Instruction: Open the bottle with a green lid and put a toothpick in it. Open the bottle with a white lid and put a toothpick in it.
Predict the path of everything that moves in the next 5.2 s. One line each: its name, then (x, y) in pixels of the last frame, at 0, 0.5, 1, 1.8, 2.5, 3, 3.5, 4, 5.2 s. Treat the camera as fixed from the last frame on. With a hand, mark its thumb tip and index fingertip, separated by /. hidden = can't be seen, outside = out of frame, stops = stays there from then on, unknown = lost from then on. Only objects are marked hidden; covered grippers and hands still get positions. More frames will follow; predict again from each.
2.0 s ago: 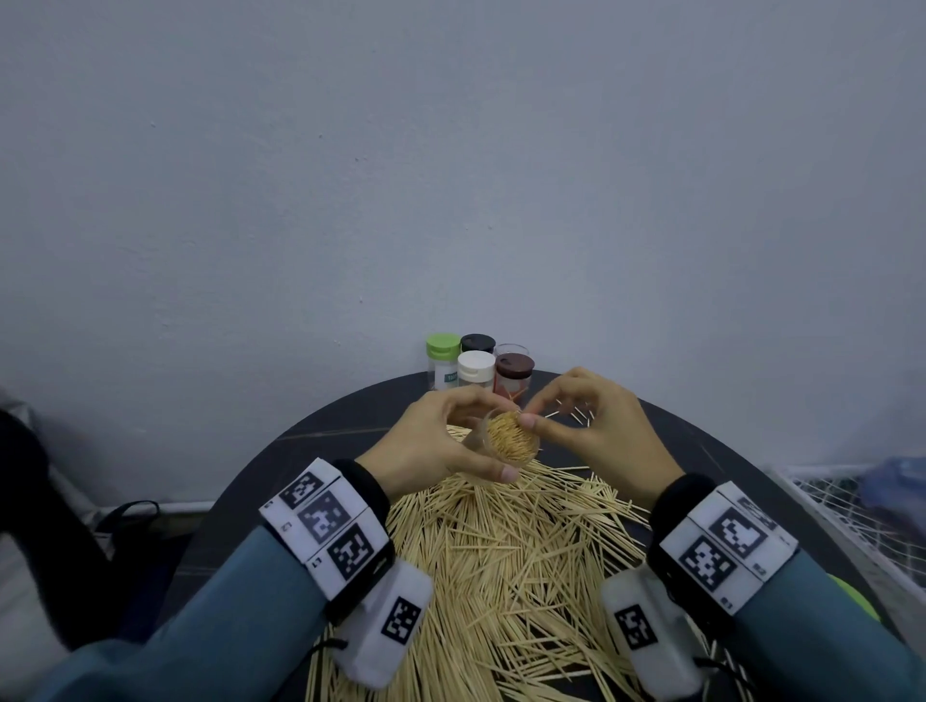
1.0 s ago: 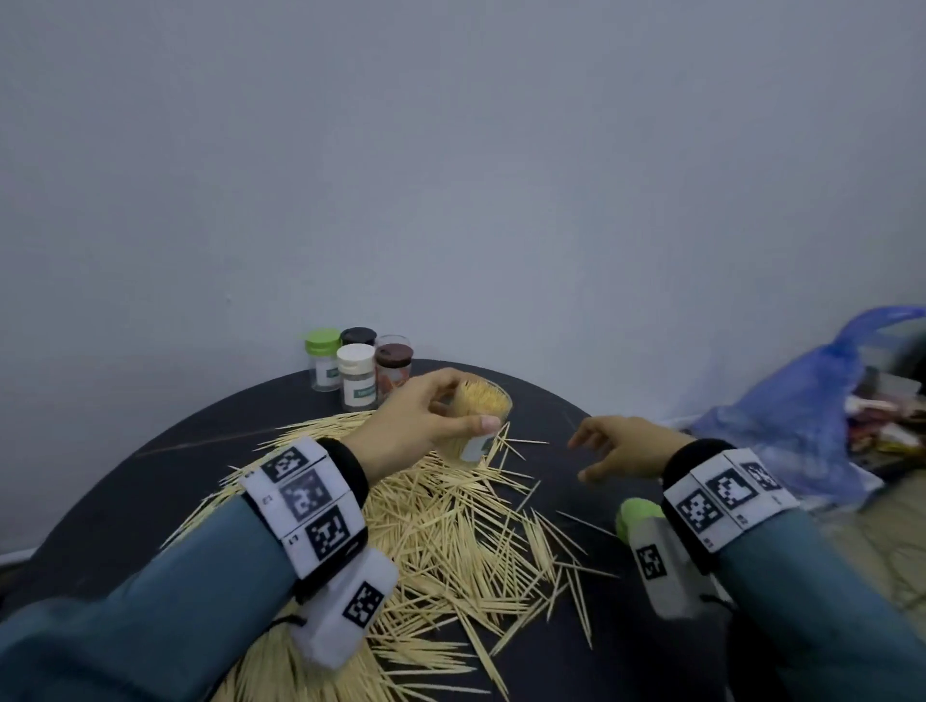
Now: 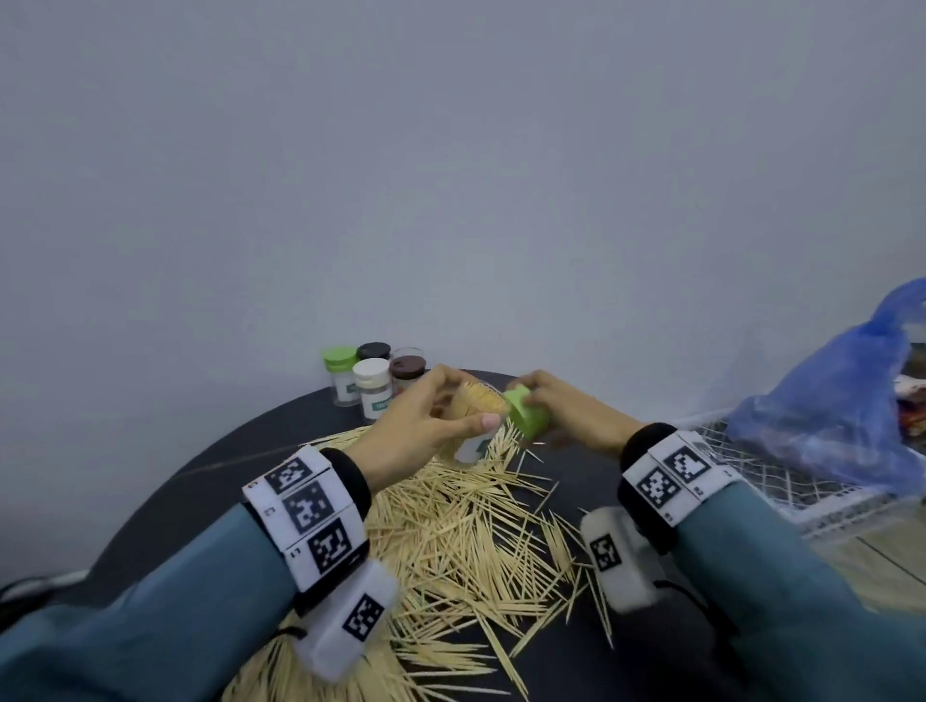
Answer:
clear bottle full of toothpicks: (472, 424) (403, 427) (404, 430) (414, 420) (270, 418) (251, 435) stops
green lid: (527, 412) (428, 404) (425, 411) (443, 411) (284, 381) (244, 399) (239, 402) stops
clear bottle with teal label: (376, 398) (376, 398) (376, 398) (376, 398) (376, 398) (376, 398) (376, 398) (378, 399) (398, 382)
white lid: (372, 371) (372, 371) (372, 371) (372, 371) (372, 371) (372, 371) (372, 371) (373, 368) (405, 336)
left hand: (498, 416)/(478, 379) (436, 429)/(417, 394) (437, 432)/(419, 398) (453, 441)/(436, 388) (298, 403)/(268, 372) (266, 418)/(230, 400) (278, 396)/(240, 362) (386, 389)/(358, 368) (413, 363)/(390, 332)
right hand: (520, 396)/(504, 391) (429, 393)/(414, 384) (426, 399)/(410, 389) (427, 394)/(425, 401) (412, 481)/(393, 462) (415, 497)/(390, 477) (423, 504)/(399, 477) (433, 497)/(423, 473) (437, 495)/(424, 471)

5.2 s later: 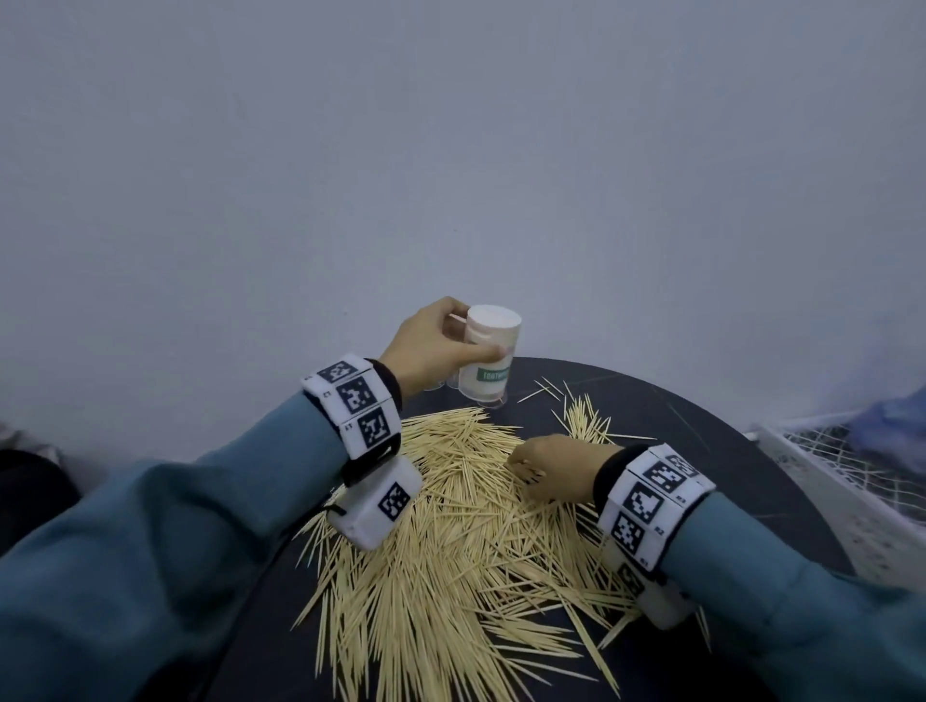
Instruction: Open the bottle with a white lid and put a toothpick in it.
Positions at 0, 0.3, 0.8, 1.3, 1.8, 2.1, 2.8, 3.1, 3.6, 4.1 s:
clear bottle with teal label: (488, 366) (503, 425) (638, 484) (654, 475) (588, 465) (530, 466) (422, 457) (410, 443) (440, 448) (449, 441)
white lid: (493, 321) (532, 383) (648, 427) (717, 427) (717, 479) (708, 471) stops
left hand: (501, 348)/(478, 318) (541, 409)/(524, 364) (662, 463)/(629, 431) (669, 470)/(643, 419) (592, 450)/(584, 405) (559, 449)/(556, 408) (501, 426)/(493, 390) (488, 418)/(479, 382) (508, 431)/(500, 397) (510, 434)/(502, 400)
right hand: (521, 480)/(506, 456) (552, 388)/(546, 405) (630, 425)/(621, 417) (695, 445)/(678, 398) (695, 497)/(674, 438) (706, 598)/(703, 502) (609, 556)/(616, 534) (546, 495)/(575, 505) (539, 507)/(551, 492) (550, 490)/(546, 499)

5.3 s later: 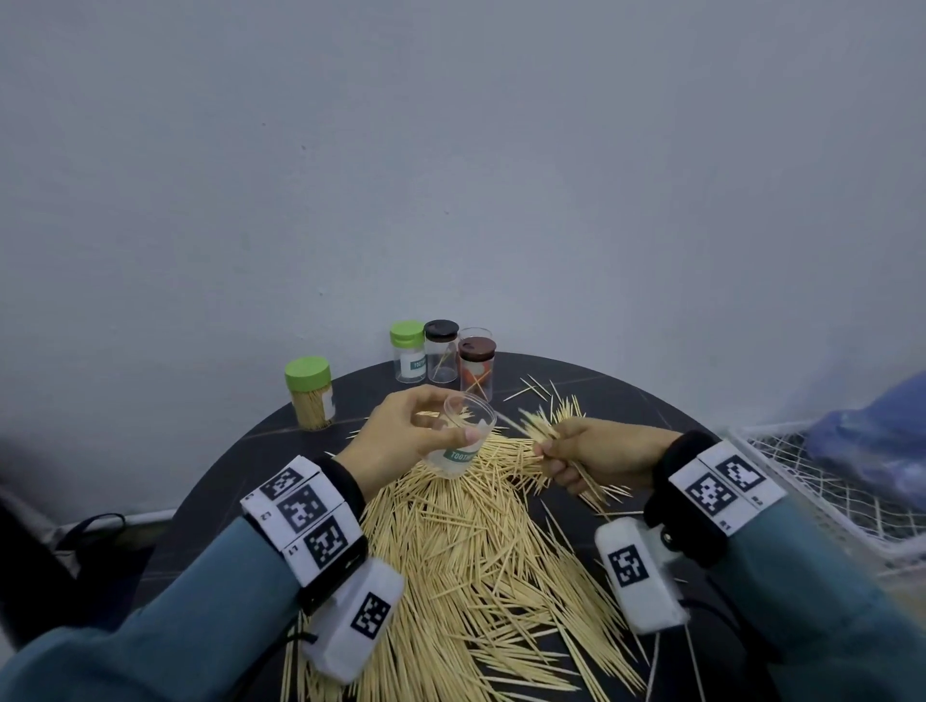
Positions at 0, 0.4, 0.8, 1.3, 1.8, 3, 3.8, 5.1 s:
clear bottle with teal label: (460, 434) (478, 480) (499, 476) (493, 459) (486, 451) (461, 422) (464, 429) (499, 461)
bunch of toothpicks: (564, 454) (566, 360) (533, 386) (511, 408) (490, 432) (464, 405) (470, 413) hidden
left hand: (477, 428)/(470, 393) (506, 474)/(504, 431) (519, 461)/(516, 427) (511, 443)/(503, 414) (505, 438)/(496, 405) (476, 408)/(466, 375) (482, 417)/(470, 383) (515, 442)/(511, 413)
right hand: (533, 441)/(539, 452) (550, 340)/(549, 352) (521, 366)/(509, 371) (497, 392)/(486, 391) (518, 379)/(508, 385) (551, 456)/(543, 453) (534, 470)/(547, 464) (534, 341)/(523, 347)

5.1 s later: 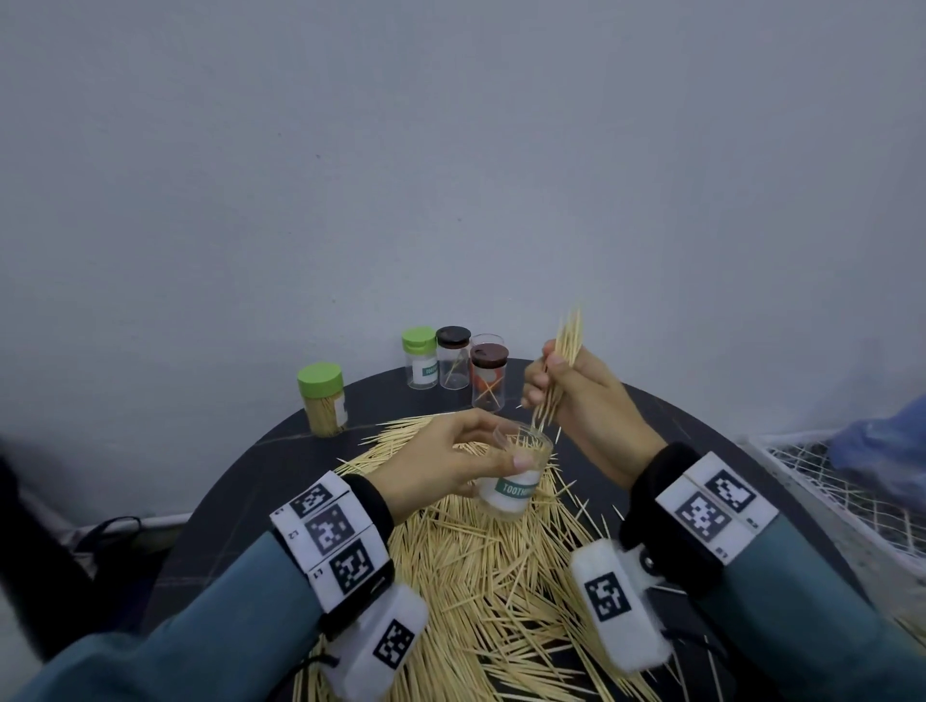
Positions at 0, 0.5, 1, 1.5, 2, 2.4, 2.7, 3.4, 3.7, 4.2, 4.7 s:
clear bottle with teal label: (512, 470) (512, 456) (460, 411) (463, 422) (458, 415) (442, 396) (438, 392) (438, 392) (440, 398) (441, 400) (452, 416)
bunch of toothpicks: (558, 371) (520, 426) hidden hidden hidden hidden hidden hidden hidden hidden hidden
bunch of toothpicks: hidden hidden hidden hidden hidden hidden hidden hidden (513, 466) (508, 440) (522, 396)
left hand: (529, 451)/(525, 422) (524, 434)/(519, 407) (504, 438)/(484, 377) (503, 459)/(495, 393) (489, 426)/(469, 382) (464, 397)/(440, 362) (458, 389)/(433, 357) (463, 388)/(437, 358) (463, 391)/(438, 358) (465, 395)/(442, 360) (477, 411)/(459, 373)
right hand: (548, 348)/(537, 354) (522, 367)/(498, 387) (498, 408)/(492, 404) (492, 427)/(492, 414) (527, 447)/(529, 436) (490, 475)/(502, 434) (480, 476)/(495, 450) (482, 476)/(508, 467) (491, 452)/(503, 460) (494, 433)/(483, 431) (512, 376)/(490, 380)

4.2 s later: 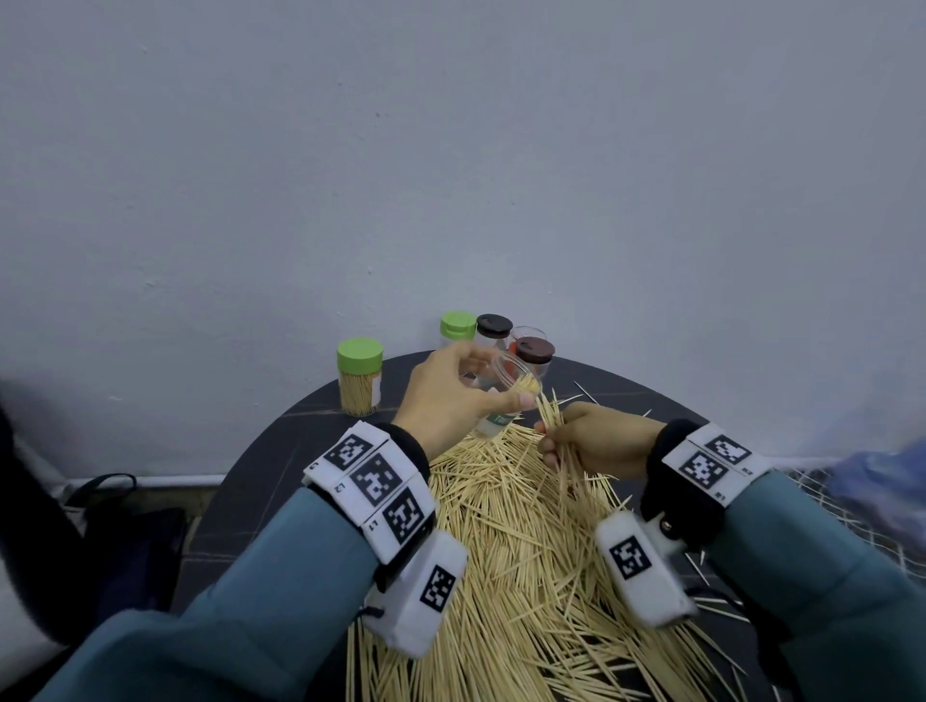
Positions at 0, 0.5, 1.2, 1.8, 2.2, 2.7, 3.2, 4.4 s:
clear bottle with teal label: (503, 394) (515, 412) (560, 470) (540, 452) (544, 454) (533, 439) (516, 407) (522, 420)
bunch of toothpicks: (561, 441) (586, 399) (627, 378) (566, 405) (564, 428) (546, 421) hidden hidden
left hand: (535, 392)/(505, 351) (547, 411)/(523, 367) (593, 469)/(573, 421) (575, 443)/(555, 401) (575, 453)/(553, 408) (562, 440)/(538, 391) (548, 429)/(519, 373) (562, 462)/(547, 404)
right hand: (544, 432)/(536, 429) (575, 376)/(556, 379) (623, 344)/(624, 347) (552, 408)/(529, 410) (586, 373)/(549, 416) (572, 391)/(548, 399) (564, 401)/(559, 401) (552, 422)/(559, 417)

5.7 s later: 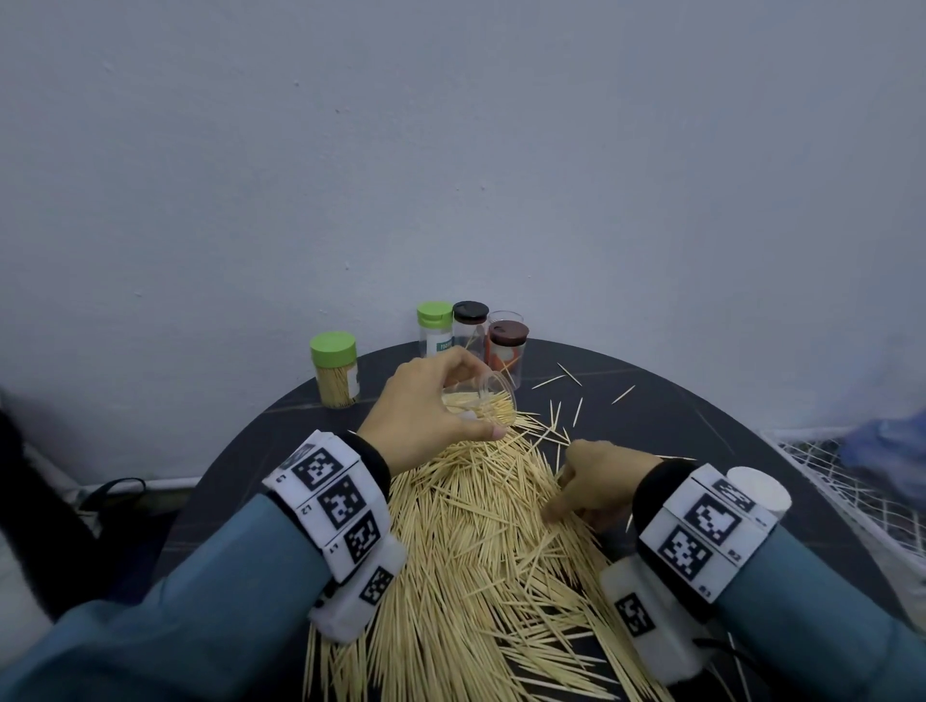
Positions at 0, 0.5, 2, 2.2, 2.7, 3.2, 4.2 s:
clear bottle with teal label: (479, 401) (480, 402) (499, 434) (500, 437) (505, 441) (484, 416) (479, 404)
bunch of toothpicks: hidden (574, 494) (531, 388) (523, 408) (522, 418) hidden hidden
left hand: (510, 429)/(492, 378) (508, 431)/(491, 378) (532, 431)/(526, 400) (532, 434)/(527, 395) (537, 440)/(531, 396) (519, 418)/(498, 372) (513, 418)/(488, 373)
right hand: (536, 515)/(556, 486) (548, 473)/(556, 500) (521, 373)/(495, 377) (521, 363)/(498, 394) (531, 355)/(493, 369) (525, 373)/(510, 371) (520, 429)/(532, 436)

